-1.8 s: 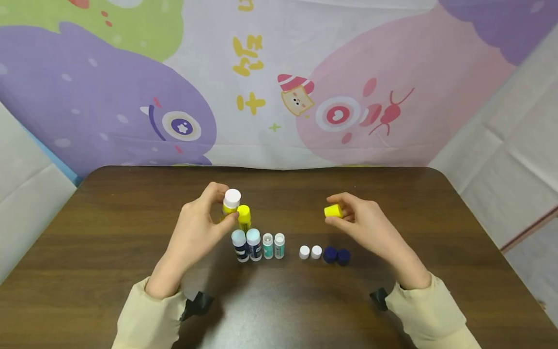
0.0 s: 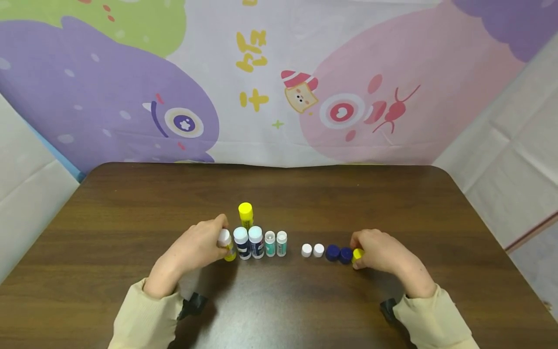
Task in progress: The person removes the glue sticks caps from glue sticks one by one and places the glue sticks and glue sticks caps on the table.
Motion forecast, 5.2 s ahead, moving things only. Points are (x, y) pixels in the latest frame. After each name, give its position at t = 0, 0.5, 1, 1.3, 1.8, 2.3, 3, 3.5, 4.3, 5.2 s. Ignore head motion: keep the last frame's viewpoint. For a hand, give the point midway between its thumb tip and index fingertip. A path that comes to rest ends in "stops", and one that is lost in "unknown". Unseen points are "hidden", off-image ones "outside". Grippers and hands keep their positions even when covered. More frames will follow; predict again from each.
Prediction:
yellow glue stick: (247, 221) (247, 221) (247, 221) (247, 221) (247, 221) (250, 217) (254, 197) (274, 199) (278, 203) (278, 206)
yellow glue stick cap: (246, 209) (246, 209) (246, 209) (246, 209) (245, 209) (252, 202) (275, 186) (297, 194) (303, 201) (308, 201)
left hand: (229, 241) (231, 235) (229, 213) (228, 207) (230, 206) (237, 205) (257, 195) (270, 197) (275, 203) (276, 207)
right hand: (346, 256) (347, 243) (288, 212) (256, 203) (237, 206) (244, 200) (268, 186) (294, 194) (299, 198) (303, 202)

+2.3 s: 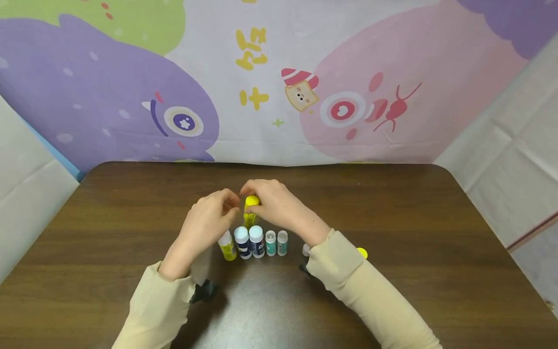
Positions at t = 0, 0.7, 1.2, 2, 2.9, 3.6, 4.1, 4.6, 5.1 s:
yellow glue stick: (250, 216) (255, 197) (274, 198) (279, 202) (279, 205) (273, 196) (262, 189) (233, 192) (214, 205)
yellow glue stick cap: (252, 202) (276, 185) (298, 193) (304, 200) (309, 200) (313, 197) (305, 212) (298, 237) (296, 245)
left hand: (237, 205) (257, 195) (270, 196) (276, 203) (276, 207) (267, 191) (258, 188) (234, 193) (214, 201)
right hand: (245, 199) (268, 185) (295, 193) (299, 198) (304, 202) (307, 197) (297, 209) (289, 230) (287, 237)

